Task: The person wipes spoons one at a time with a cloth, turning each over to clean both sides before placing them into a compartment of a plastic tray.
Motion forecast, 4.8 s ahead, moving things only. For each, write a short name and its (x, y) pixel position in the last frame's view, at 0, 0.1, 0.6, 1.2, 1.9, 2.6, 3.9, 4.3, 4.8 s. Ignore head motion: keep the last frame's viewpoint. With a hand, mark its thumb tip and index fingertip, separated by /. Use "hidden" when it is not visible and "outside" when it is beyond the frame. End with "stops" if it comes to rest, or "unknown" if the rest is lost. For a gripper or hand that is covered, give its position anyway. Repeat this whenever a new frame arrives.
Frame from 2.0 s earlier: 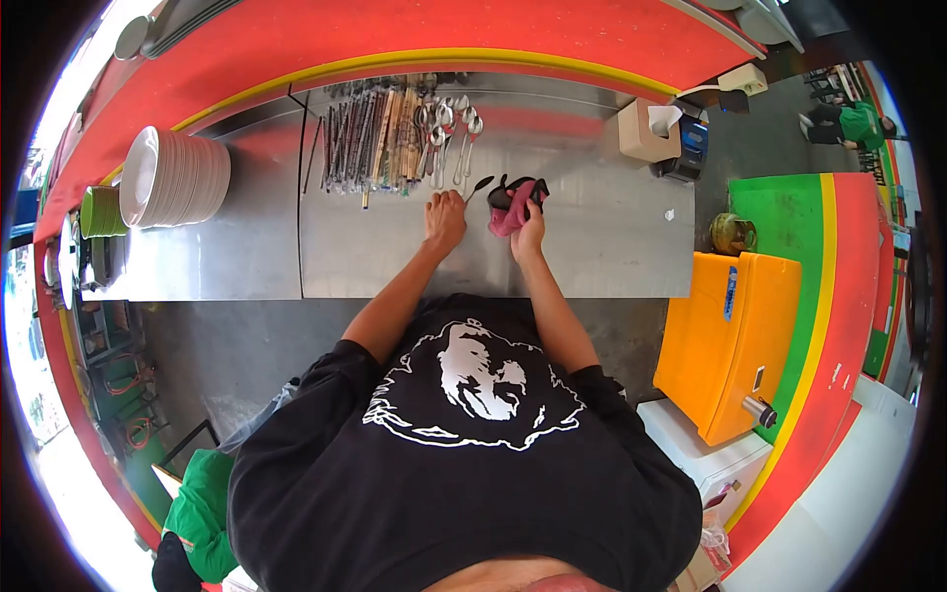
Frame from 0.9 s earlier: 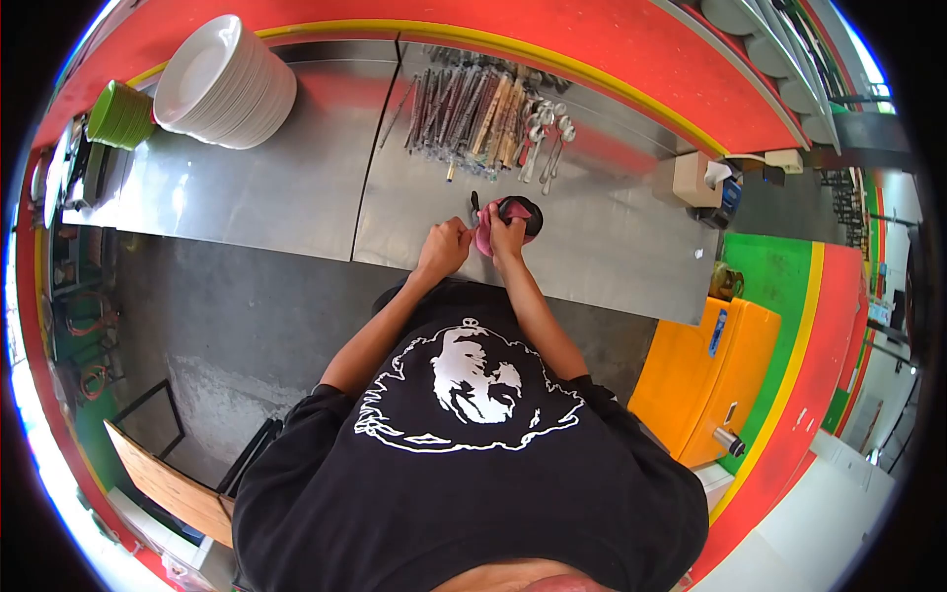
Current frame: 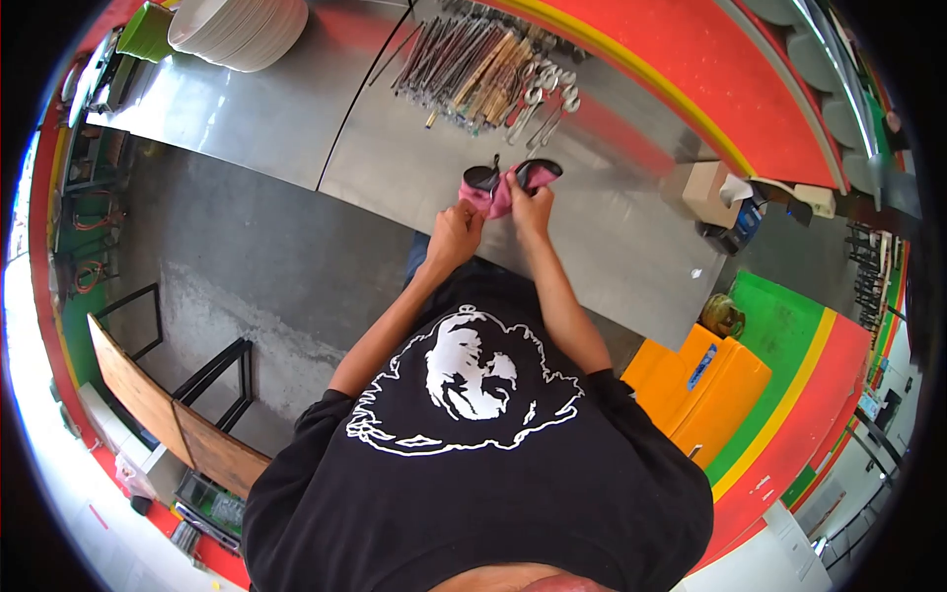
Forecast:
pink and black cloth: (503, 186) (519, 185) (525, 200) (523, 201) (540, 199) (563, 209) (564, 198) (568, 202) (574, 200)
long metal spoon: (485, 192) (493, 188) (506, 202) (507, 222) (531, 204) (553, 231) (530, 233) (542, 217) (552, 220)
left hand: (484, 211)/(474, 219) (487, 210)/(476, 220) (506, 207)/(499, 216) (516, 230)/(510, 232) (528, 210)/(522, 219) (552, 186)/(548, 196) (549, 213)/(546, 214) (556, 213)/(554, 212) (566, 215)/(565, 237)
right hand: (511, 173)/(512, 180) (538, 159)/(529, 163) (550, 195)/(541, 186) (531, 203)/(535, 200) (552, 202)/(546, 201) (558, 207)/(563, 195) (563, 206)/(564, 200) (571, 197)/(575, 195) (588, 204)/(581, 199)

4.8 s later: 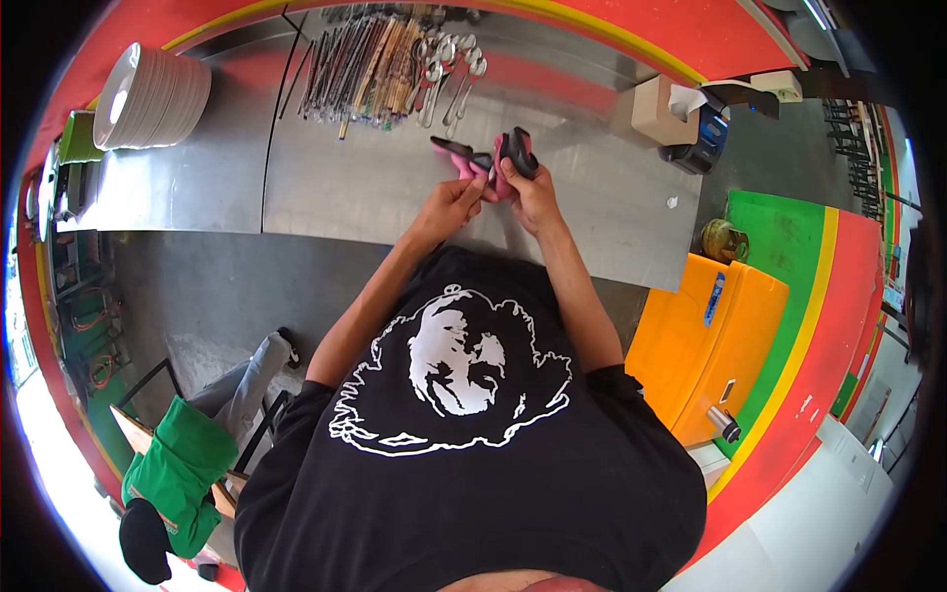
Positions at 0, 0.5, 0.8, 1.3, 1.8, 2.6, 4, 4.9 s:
pink and black cloth: (491, 161) (509, 162) (503, 167) (488, 156) (434, 156) (386, 187) outside outside
long metal spoon: (472, 189) (473, 180) (482, 190) (460, 177) (410, 151) (383, 122) hidden hidden
left hand: (484, 180)/(493, 203) (487, 165)/(488, 174) (493, 171)/(484, 178) (465, 167)/(462, 177) (420, 135)/(425, 143) (391, 80)/(387, 99) unknown
right hand: (507, 160)/(501, 157) (538, 150)/(518, 144) (513, 159)/(502, 156) (481, 156)/(467, 158) (419, 155)/(420, 155) (376, 183)/(380, 185) unknown

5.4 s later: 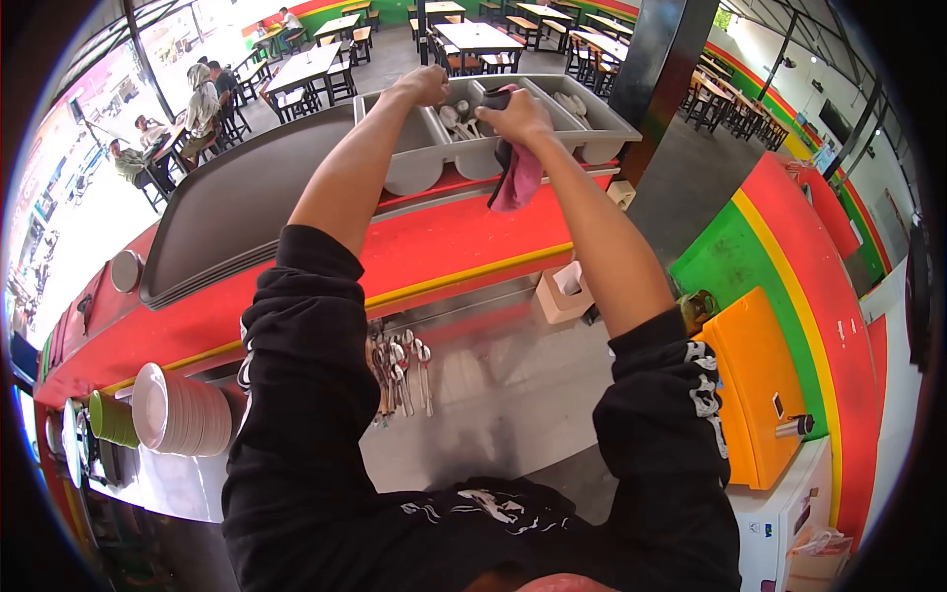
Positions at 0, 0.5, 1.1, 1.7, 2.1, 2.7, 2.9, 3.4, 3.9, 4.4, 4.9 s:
pink and black cloth: (515, 166) (457, 296) (427, 433) (435, 445) (421, 446) (415, 451) (415, 453) (415, 453) (415, 452) (401, 457) (410, 459)
long metal spoon: hidden hidden (399, 390) (400, 388) (411, 444) (402, 475) (401, 478) (388, 481) (380, 481) (373, 483) (372, 493)
left hand: (445, 93)/(445, 92) (422, 259)/(424, 250) (410, 417)/(402, 412) (402, 411)/(398, 409) (410, 469)/(410, 467) (400, 487)/(401, 490) (400, 491)/(398, 495) (392, 494)/(391, 501) (379, 498)/(382, 503) (375, 497)/(378, 499) (371, 508)/(378, 511)
right hand: (478, 116)/(501, 103) (466, 256)/(466, 263) (426, 429)/(431, 435) (445, 442)/(439, 437) (425, 458)/(421, 448) (415, 456)/(415, 454) (417, 454)/(417, 453) (416, 453)/(415, 452) (414, 453)/(416, 453) (407, 451)/(409, 450) (407, 455)/(412, 453)

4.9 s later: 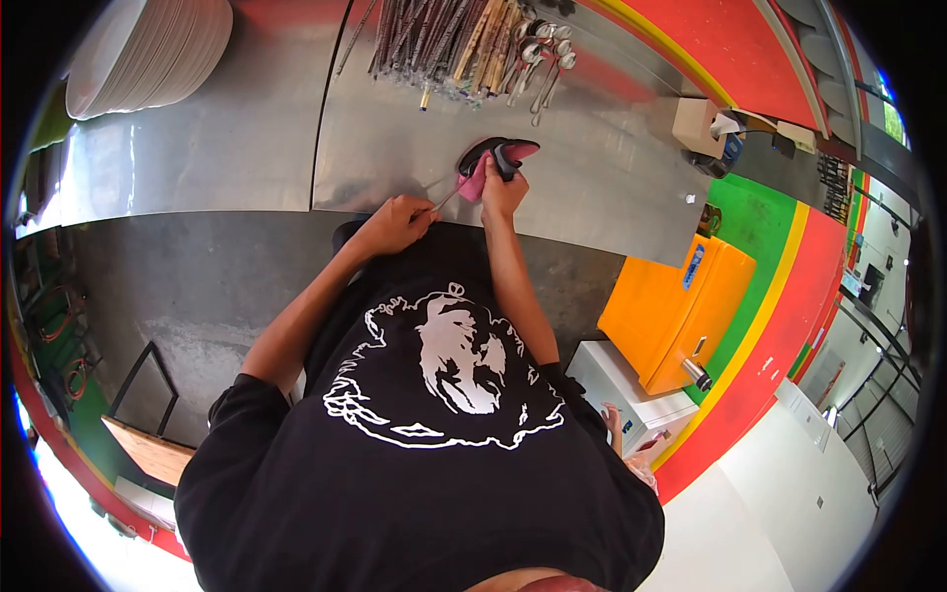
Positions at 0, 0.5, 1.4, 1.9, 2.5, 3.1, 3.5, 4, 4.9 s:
pink and black cloth: (488, 163) (486, 155) (490, 160) (471, 163) (487, 165) (473, 169) (464, 177) (451, 198) (494, 165)
long metal spoon: (451, 194) (455, 175) (465, 184) (461, 192) (480, 171) (483, 169) (465, 175) (442, 171) (476, 181)
left hand: (431, 214)/(434, 219) (423, 199)/(419, 213) (446, 190)/(439, 201) (446, 198)/(437, 208) (464, 172)/(447, 204) (465, 190)/(453, 211) (454, 146)/(457, 154) (446, 137)/(451, 147) (481, 182)/(472, 185)
right hand: (489, 157)/(493, 157) (528, 155)/(499, 142) (507, 165)/(502, 152) (483, 175)/(490, 158) (522, 168)/(493, 151) (480, 170)/(469, 167) (460, 180)/(458, 178) (448, 200)/(447, 196) (489, 172)/(494, 160)

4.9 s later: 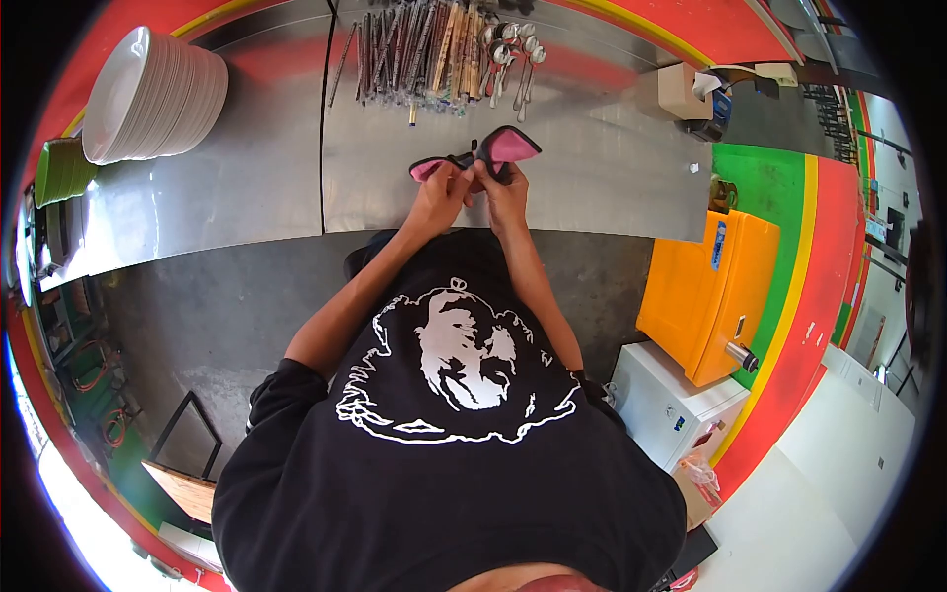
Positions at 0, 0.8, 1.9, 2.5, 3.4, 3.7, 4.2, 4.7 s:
pink and black cloth: (482, 158) (483, 152) (480, 157) (464, 176) (505, 215) (530, 184) (720, 91) (783, 24)
long metal spoon: (466, 175) (451, 177) (461, 166) (460, 167) (450, 105) (542, 97) (749, 18) hidden
left hand: (472, 176)/(465, 181) (457, 176)/(454, 181) (464, 143)/(462, 144) (452, 149)/(454, 147) (438, 81)/(438, 80) (541, 77)/(535, 77) (758, 2)/outside unknown
right hand: (477, 164)/(482, 155) (489, 144)/(490, 147) (496, 151)/(475, 148) (462, 170)/(464, 167) (515, 202)/(516, 189) (543, 163)/(538, 163) (759, 75)/(735, 71) unknown

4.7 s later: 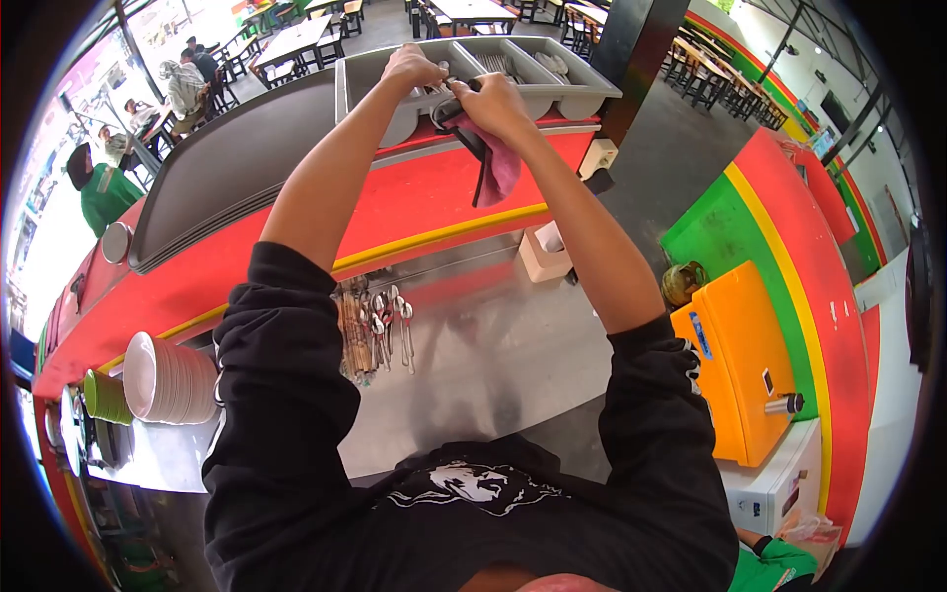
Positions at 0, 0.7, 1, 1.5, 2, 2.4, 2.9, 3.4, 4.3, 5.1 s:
pink and black cloth: (485, 152) (476, 161) (464, 318) (458, 369) (445, 387) (428, 393) (391, 422) (377, 427) stops
long metal spoon: (400, 338) (400, 338) (400, 338) (400, 338) (390, 341) (397, 349) (388, 413) (371, 417) (367, 437) (361, 444)
left hand: (447, 76)/(419, 67) (467, 90)/(453, 92) (432, 317)/(429, 318) (413, 365)/(400, 362) (408, 358)/(395, 361) (398, 373)/(395, 373) (384, 439)/(385, 441) (367, 436)/(370, 445) (361, 452)/(361, 463) (358, 457)/(359, 470)
right hand: (452, 88)/(471, 99) (453, 115)/(458, 127) (456, 291)/(458, 295) (449, 383)/(456, 371) (433, 393)/(445, 382) (430, 385)/(435, 380) (385, 425)/(384, 420) (377, 434)/(374, 425) stops

